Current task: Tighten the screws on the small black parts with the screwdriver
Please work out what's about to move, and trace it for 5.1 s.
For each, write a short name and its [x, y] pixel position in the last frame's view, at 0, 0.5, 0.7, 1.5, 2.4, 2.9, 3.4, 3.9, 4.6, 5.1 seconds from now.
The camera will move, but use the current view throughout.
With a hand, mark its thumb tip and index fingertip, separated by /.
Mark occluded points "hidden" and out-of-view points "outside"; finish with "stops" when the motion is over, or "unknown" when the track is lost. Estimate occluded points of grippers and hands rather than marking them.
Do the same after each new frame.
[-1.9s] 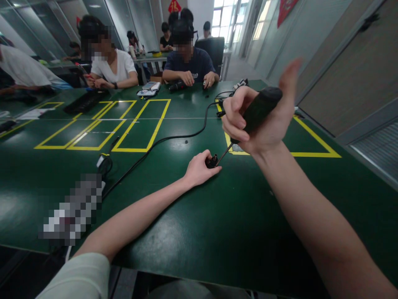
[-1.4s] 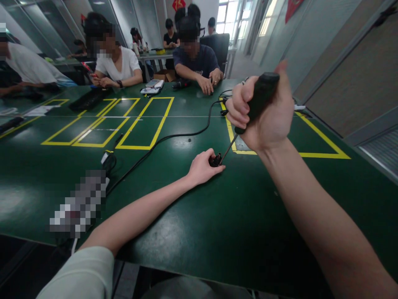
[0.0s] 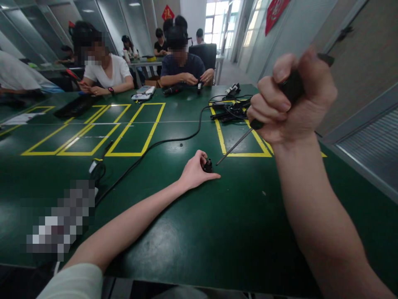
screwdriver with dark green handle: [267, 115] [249, 123] [242, 124] [236, 126] [230, 124] [226, 124] [226, 125] [229, 126] [227, 126] [231, 126]
left hand: [220, 178]/[207, 161] [216, 175]/[215, 167] [219, 176]/[212, 169] [220, 176]/[209, 171] stops
right hand: [298, 45]/[283, 86] [260, 72]/[252, 112] [246, 84]/[244, 116] [300, 52]/[235, 130] [270, 55]/[232, 118] [251, 55]/[218, 108] [262, 45]/[218, 104] [273, 43]/[225, 107] [262, 57]/[228, 102] [283, 52]/[232, 108]

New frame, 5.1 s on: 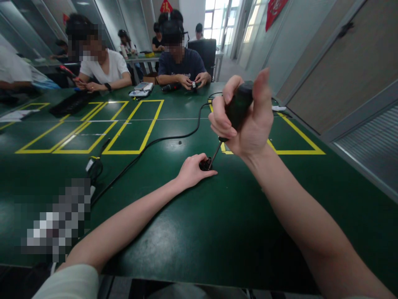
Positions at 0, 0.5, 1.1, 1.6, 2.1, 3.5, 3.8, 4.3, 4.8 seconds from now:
screwdriver with dark green handle: [229, 123] [230, 123] [223, 125] [220, 124] [231, 126] [225, 122] [228, 124] [221, 126] [230, 125]
right hand: [285, 43]/[231, 104] [286, 38]/[231, 106] [262, 44]/[228, 99] [250, 46]/[212, 98] [284, 27]/[241, 114] [267, 41]/[227, 99] [285, 45]/[233, 101] [272, 46]/[209, 104] [277, 40]/[236, 117]

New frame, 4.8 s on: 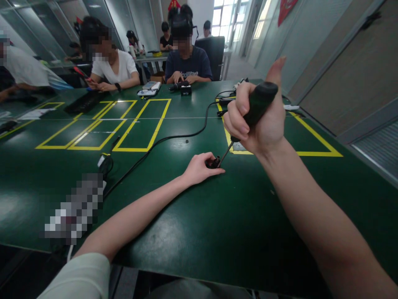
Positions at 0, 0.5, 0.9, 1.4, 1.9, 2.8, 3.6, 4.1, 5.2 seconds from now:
screwdriver with dark green handle: [244, 123] [246, 126] [262, 126] [224, 163] [222, 169] stops
small black part: [213, 163] [213, 163] [214, 163] [213, 163] [213, 159] [207, 150] [201, 164] [205, 164] [157, 143]
round silver-rimmed part: hidden hidden hidden hidden hidden [214, 166] [214, 166] [213, 165] [163, 143]
left hand: [226, 172]/[212, 168] [227, 172]/[211, 167] [226, 173]/[211, 166] [218, 182]/[220, 160] [216, 168]/[220, 162] [208, 154]/[212, 148] [188, 176]/[197, 152] [215, 173]/[213, 163] [168, 147]/[162, 145]
right hand: [299, 33]/[248, 115] [288, 78]/[245, 118] [281, 48]/[261, 114] [209, 131]/[209, 131] [208, 137]/[208, 135] [207, 137]/[207, 135] [206, 136]/[205, 135] stops

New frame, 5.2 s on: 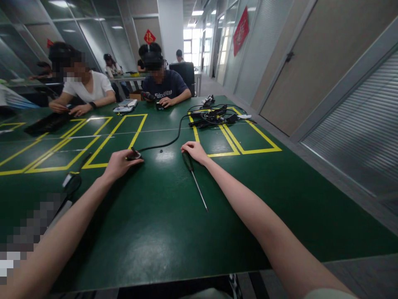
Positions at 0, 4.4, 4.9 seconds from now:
small black part: [132, 156] [136, 145] [175, 169]
left hand: [144, 159]/[138, 158] [145, 149]/[134, 141] [182, 175]/[178, 166]
right hand: [178, 146]/[179, 144] [178, 146]/[181, 143] [179, 153]/[182, 152]

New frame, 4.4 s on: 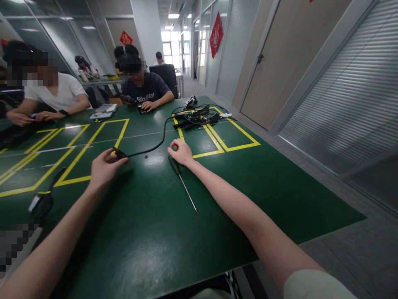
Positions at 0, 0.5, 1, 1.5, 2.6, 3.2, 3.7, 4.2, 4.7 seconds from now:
screwdriver with dark green handle: [180, 175] [184, 175] [172, 131] [163, 136] [161, 142] [163, 140] [164, 141] [160, 140] [160, 140]
small black part: [119, 154] [163, 175] [167, 178] [168, 177] [168, 178] stops
left hand: [129, 158]/[116, 150] [170, 180]/[166, 172] [175, 184]/[170, 180] [176, 184]/[171, 181] [176, 185]/[175, 178] [181, 182]/[180, 176] stops
right hand: [165, 150]/[168, 147] [167, 158]/[170, 156] [167, 109]/[163, 94] [155, 119]/[151, 103] [152, 128]/[145, 112] [162, 116]/[150, 110] [158, 116]/[152, 117] [158, 122]/[144, 118] [158, 117]/[136, 115]

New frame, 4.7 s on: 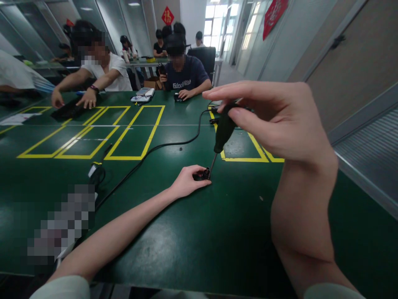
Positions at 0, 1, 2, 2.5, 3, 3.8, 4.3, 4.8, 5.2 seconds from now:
right hand: [228, 115]/[207, 110] [216, 129]/[214, 121] [213, 124]/[224, 124] [210, 122]/[225, 126] [211, 121]/[227, 126] [206, 121]/[224, 126] [209, 120]/[228, 125] stops

